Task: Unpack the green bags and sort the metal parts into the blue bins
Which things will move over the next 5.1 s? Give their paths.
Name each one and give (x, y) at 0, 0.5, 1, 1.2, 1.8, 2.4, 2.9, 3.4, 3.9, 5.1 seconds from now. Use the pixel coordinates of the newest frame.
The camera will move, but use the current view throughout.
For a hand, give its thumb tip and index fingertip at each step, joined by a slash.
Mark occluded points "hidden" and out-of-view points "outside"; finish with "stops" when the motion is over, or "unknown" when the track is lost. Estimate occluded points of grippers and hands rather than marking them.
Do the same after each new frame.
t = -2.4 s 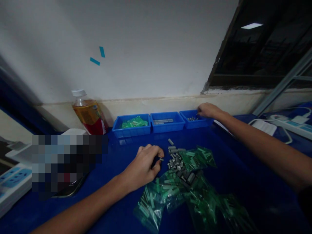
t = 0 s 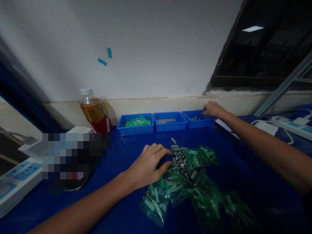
gray metal bar: (174, 140) (174, 140) (169, 142) (170, 139) (171, 138) (173, 138) (172, 138) (170, 117) (168, 120) hidden
left hand: (170, 162)/(173, 156) (168, 145)/(176, 140) (168, 144)/(170, 144) (170, 142)/(170, 142) (171, 143)/(174, 140) (172, 142)/(173, 143) (173, 142)/(172, 143) (173, 149)/(175, 148) (171, 148)/(172, 148) (170, 145)/(169, 147)

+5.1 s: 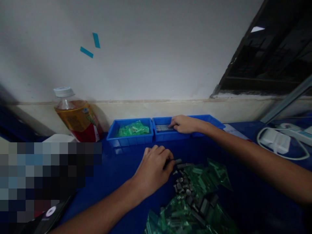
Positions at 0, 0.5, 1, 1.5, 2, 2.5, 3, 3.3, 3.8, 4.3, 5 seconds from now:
small silver metal part: hidden hidden hidden (176, 158) (183, 160) (184, 162) (209, 120) hidden hidden hidden hidden
gray metal bar: (178, 161) (178, 161) (178, 161) (178, 161) (178, 161) (178, 161) (178, 161) (179, 161) (177, 156) (176, 153) (179, 122)
left hand: (173, 161)/(172, 163) (174, 162)/(173, 163) (171, 161)/(173, 161) (174, 159)/(176, 154) (180, 165)/(183, 160) (180, 162)/(181, 163) (175, 163)/(177, 162) (176, 160)/(177, 164) (174, 152)/(174, 163) (176, 155)/(174, 160) (177, 163)/(177, 167)
right hand: (176, 127)/(168, 129) (173, 128)/(169, 127) (172, 126)/(170, 128) (187, 166)/(185, 160) (188, 163)/(185, 162) (187, 164)/(185, 161) (212, 120)/(211, 121) (211, 119)/(211, 121) (179, 160)/(176, 158) (180, 155)/(177, 156) (182, 124)/(180, 123)

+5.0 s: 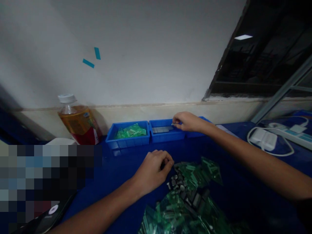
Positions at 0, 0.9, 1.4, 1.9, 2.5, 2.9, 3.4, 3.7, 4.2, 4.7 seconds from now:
small silver metal part: hidden hidden hidden hidden (181, 171) (182, 172) (212, 124) (204, 120) hidden hidden
left hand: (172, 161)/(172, 166) (170, 171)/(171, 168) (180, 165)/(174, 167) (185, 175)/(176, 177) (179, 175)/(179, 178) (180, 173)/(180, 179) (173, 169)/(179, 168) (171, 163)/(174, 166) (165, 173)/(174, 171) (177, 169)/(180, 164)
right hand: (176, 126)/(174, 125) (189, 166)/(185, 166) (187, 176)/(185, 170) (187, 178)/(185, 179) (188, 175)/(183, 172) (189, 174)/(183, 174) (214, 125)/(213, 125) (205, 119)/(206, 119) (203, 120)/(202, 119) (186, 178)/(181, 173)

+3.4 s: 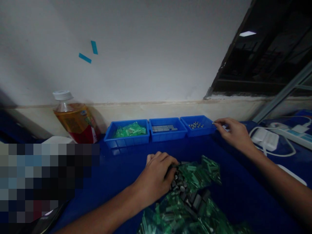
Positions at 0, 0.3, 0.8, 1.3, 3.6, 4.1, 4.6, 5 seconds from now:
small silver metal part: (214, 123) (205, 119) hidden hidden hidden hidden hidden hidden
left hand: (173, 169)/(179, 168) (171, 163)/(174, 167) (165, 174)/(174, 172) (177, 170)/(181, 165) unknown
right hand: (216, 124)/(214, 124) (206, 118)/(207, 118) (204, 119)/(203, 118) (186, 180)/(182, 174) (191, 179)/(187, 180) (191, 180)/(187, 182) (191, 180)/(189, 185) (189, 174)/(189, 182)

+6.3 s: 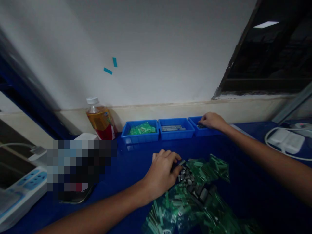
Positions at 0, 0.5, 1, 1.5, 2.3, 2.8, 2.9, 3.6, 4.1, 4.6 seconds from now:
gray metal bar: (182, 162) (180, 157) (183, 146) (180, 121) (177, 125) (176, 127) (177, 129) stops
left hand: (180, 168)/(181, 163) (177, 153)/(180, 158) (180, 157)/(182, 159) (182, 168)/(185, 171) (180, 169)/(184, 173) (179, 170)/(184, 173) (179, 169)/(184, 173) (179, 170)/(183, 173) (181, 160)/(183, 162) (189, 160)/(185, 164)
right hand: (199, 122)/(201, 124) (186, 150)/(183, 144) (187, 153)/(182, 148) (181, 122)/(180, 121) (178, 128)/(179, 130) (176, 126)/(181, 132) (177, 127)/(179, 131) (181, 128)/(180, 128) (191, 166)/(189, 161) (188, 169)/(186, 166)

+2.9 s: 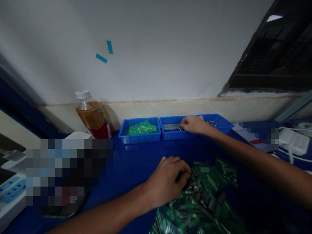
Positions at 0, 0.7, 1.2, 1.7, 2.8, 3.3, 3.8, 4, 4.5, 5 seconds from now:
left hand: (184, 174)/(190, 178) (184, 175)/(189, 179) (188, 165)/(189, 166) (198, 167)/(193, 169) (193, 171)/(192, 174) (191, 162)/(189, 164) (191, 163)/(189, 167) (193, 163)/(191, 168) (192, 167)/(191, 170) (192, 167)/(192, 172)
right hand: (180, 126)/(182, 129) (184, 127)/(183, 127) (199, 172)/(197, 167) (196, 175)/(194, 173) (185, 127)/(186, 117) (194, 138)/(194, 138) (188, 124)/(189, 128) (185, 124)/(187, 129) (185, 127)/(187, 133) (184, 127)/(187, 134)

